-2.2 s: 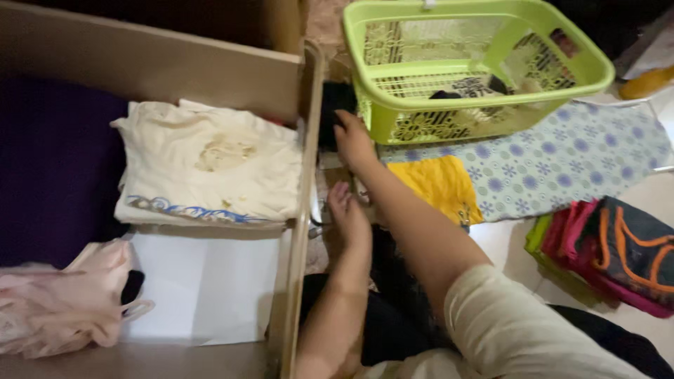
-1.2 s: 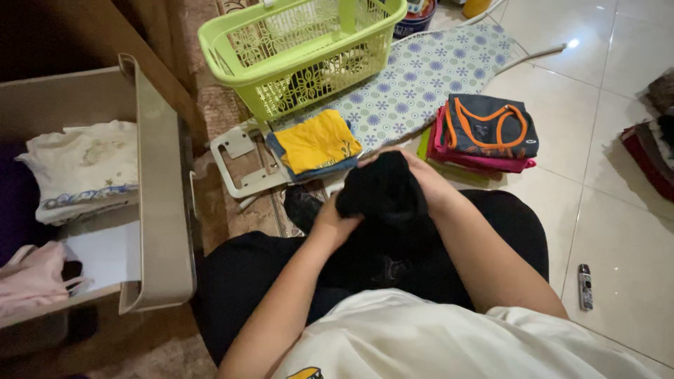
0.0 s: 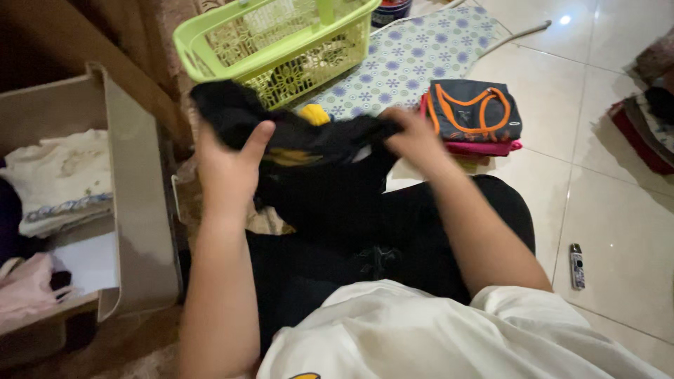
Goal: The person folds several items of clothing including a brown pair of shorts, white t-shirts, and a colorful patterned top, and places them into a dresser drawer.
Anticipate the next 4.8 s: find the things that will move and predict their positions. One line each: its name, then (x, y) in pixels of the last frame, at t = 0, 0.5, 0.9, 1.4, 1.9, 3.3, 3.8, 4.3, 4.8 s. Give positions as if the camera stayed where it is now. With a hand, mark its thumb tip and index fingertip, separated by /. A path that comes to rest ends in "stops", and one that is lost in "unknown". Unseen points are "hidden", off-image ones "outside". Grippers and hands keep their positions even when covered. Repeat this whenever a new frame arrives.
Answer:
black sheer garment: (311, 158) (357, 111) (335, 148) (348, 188) (340, 188) (343, 155) (316, 154) (285, 162) (39, 168)
left hand: (264, 122)/(224, 96) (243, 72)/(231, 60) (220, 97)/(219, 89) (350, 231)/(347, 196) (339, 210)/(339, 194) (331, 171)/(324, 149) (325, 153)/(317, 137) (227, 171)/(199, 149) outside
right hand: (390, 142)/(382, 124) (481, 64)/(482, 41) (456, 115)/(443, 102) (400, 186)/(409, 168) (392, 200)/(377, 169) (350, 144)/(332, 138) (348, 161)/(328, 153) (307, 169)/(293, 145) (29, 173)/(12, 135)

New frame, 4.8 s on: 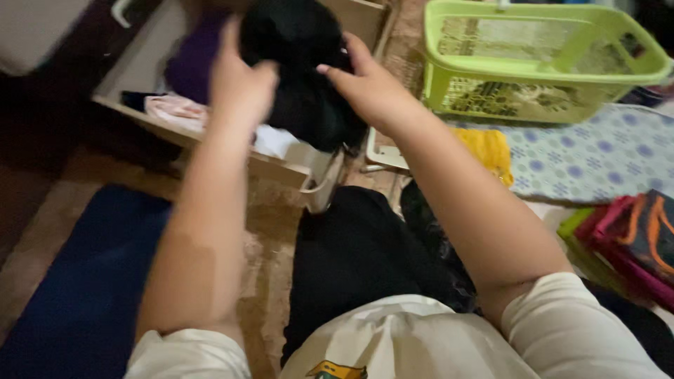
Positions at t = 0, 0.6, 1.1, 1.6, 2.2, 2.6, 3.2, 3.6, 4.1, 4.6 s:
black sheer garment: (298, 68) (197, 103) (182, 97) stops
folded clothes stack with yellow top: (479, 156) (479, 156) (479, 156) (479, 156) (479, 143) (507, 179) (563, 154) (342, 64) (268, 90) (284, 134)
left hand: (268, 68)/(238, 18) (163, 100)/(140, 77) (331, 125)/(325, 99) (465, 202)/(476, 179) (454, 168)/(465, 151) (492, 200)/(503, 193) (459, 185)/(451, 150) (290, 86)/(290, 72) (255, 88)/(257, 83) (263, 125)/(263, 108)
right hand: (327, 77)/(331, 40) (329, 147)/(318, 116) (462, 210)/(458, 206) (492, 211)/(475, 208) (498, 197)/(481, 190) (559, 192)/(515, 179) (623, 203)/(591, 157) (422, 110)/(400, 78) (300, 107)/(334, 35) (314, 125)/(316, 114)

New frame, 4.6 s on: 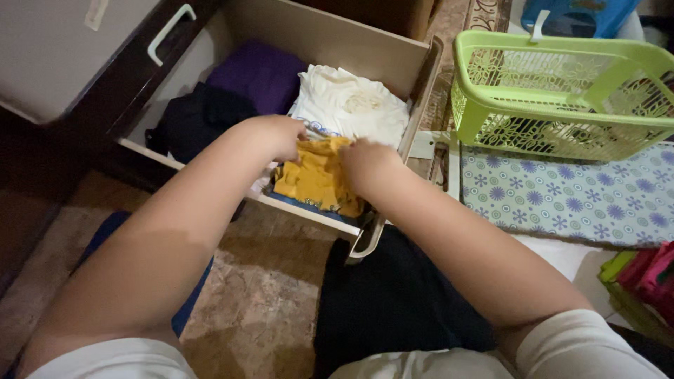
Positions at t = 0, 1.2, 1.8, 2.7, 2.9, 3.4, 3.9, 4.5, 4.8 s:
folded clothes stack with grey and orange tank top: (655, 274) (655, 274) (655, 274) (655, 274) outside (648, 302) (642, 298) (671, 297) (659, 292)
left hand: (293, 165)/(293, 147) (304, 223)/(317, 180) (400, 211)/(398, 174) (613, 292)/(579, 264) (641, 295)/(611, 274) (600, 286)/(584, 275) (575, 265)/(560, 273) (567, 261)/(573, 278) (584, 271)/(580, 283)
right hand: (351, 172)/(353, 161) (334, 175)/(340, 167) (594, 294)/(597, 281) outside outside outside/(671, 326) (614, 329)/(645, 297) (656, 318)/outside (653, 321)/(669, 295)

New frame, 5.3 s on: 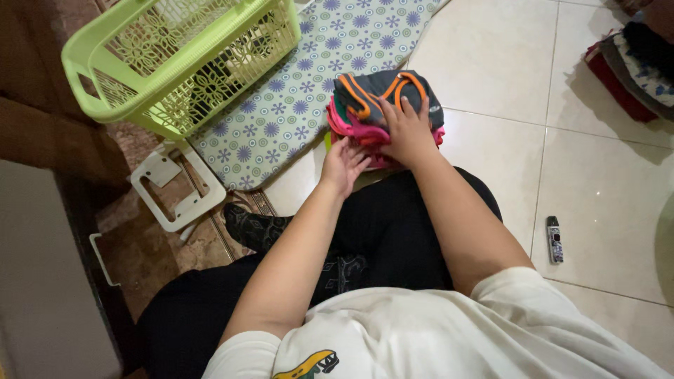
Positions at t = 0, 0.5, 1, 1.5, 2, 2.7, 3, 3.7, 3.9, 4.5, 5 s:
folded clothes stack with grey and orange tank top: (384, 107) (381, 103) (289, 221) (80, 322) outside outside outside outside outside stops
folded clothes stack with pink printed top: (374, 160) (374, 160) (374, 160) (374, 160) (374, 160) (374, 160) (374, 160) (374, 160) (374, 160) (374, 160) (393, 133)
left hand: (344, 139)/(358, 134) (344, 138)/(351, 127) (278, 186)/(312, 158) outside/(25, 314) outside outside outside outside outside (317, 247)/(310, 214) (371, 165)/(357, 152)
right hand: (380, 151)/(383, 100) (376, 137)/(378, 83) (342, 185)/(353, 118) (236, 206)/(220, 196) outside (8, 298)/(9, 280) outside/(23, 287) (38, 373)/outside outside (444, 128)/(464, 114) (422, 128)/(440, 130)

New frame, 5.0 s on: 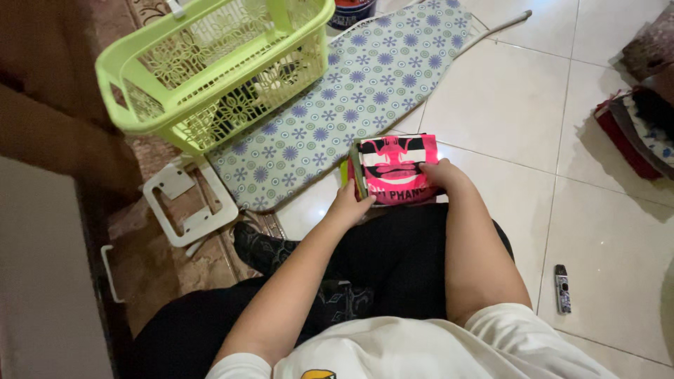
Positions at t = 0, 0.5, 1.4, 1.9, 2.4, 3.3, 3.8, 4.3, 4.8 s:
folded clothes stack with pink printed top: (395, 168) (395, 169) (387, 170) (371, 177) (315, 240) outside outside outside outside
left hand: (374, 197)/(360, 184) (371, 178)/(341, 185) (374, 182)/(365, 180) (344, 200)/(336, 175) (231, 285)/(265, 259) outside outside outside outside
right hand: (421, 165)/(437, 167) (413, 154)/(415, 177) (406, 151)/(404, 173) (411, 145)/(394, 153) (316, 200)/(285, 200) outside outside outside outside

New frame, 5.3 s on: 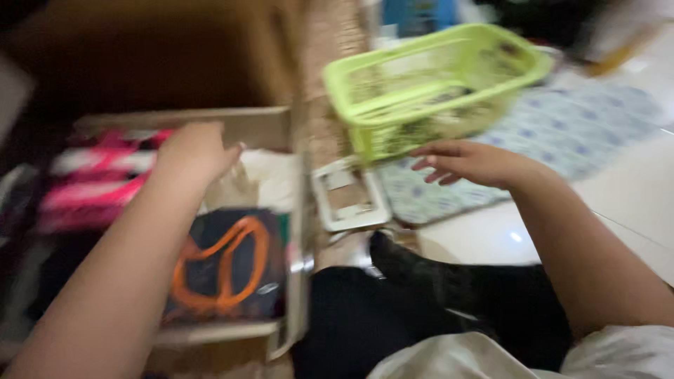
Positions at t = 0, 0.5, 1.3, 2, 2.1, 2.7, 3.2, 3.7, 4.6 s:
left hand: (245, 153)/(218, 133) (609, 217)/(591, 199) outside outside outside (529, 227)/(536, 234) (462, 213)/(471, 218) (593, 196)/(574, 200) (616, 199)/(593, 208)
right hand: (428, 162)/(414, 153) outside outside outside outside (624, 298)/(636, 308) (599, 305)/(601, 311) outside outside

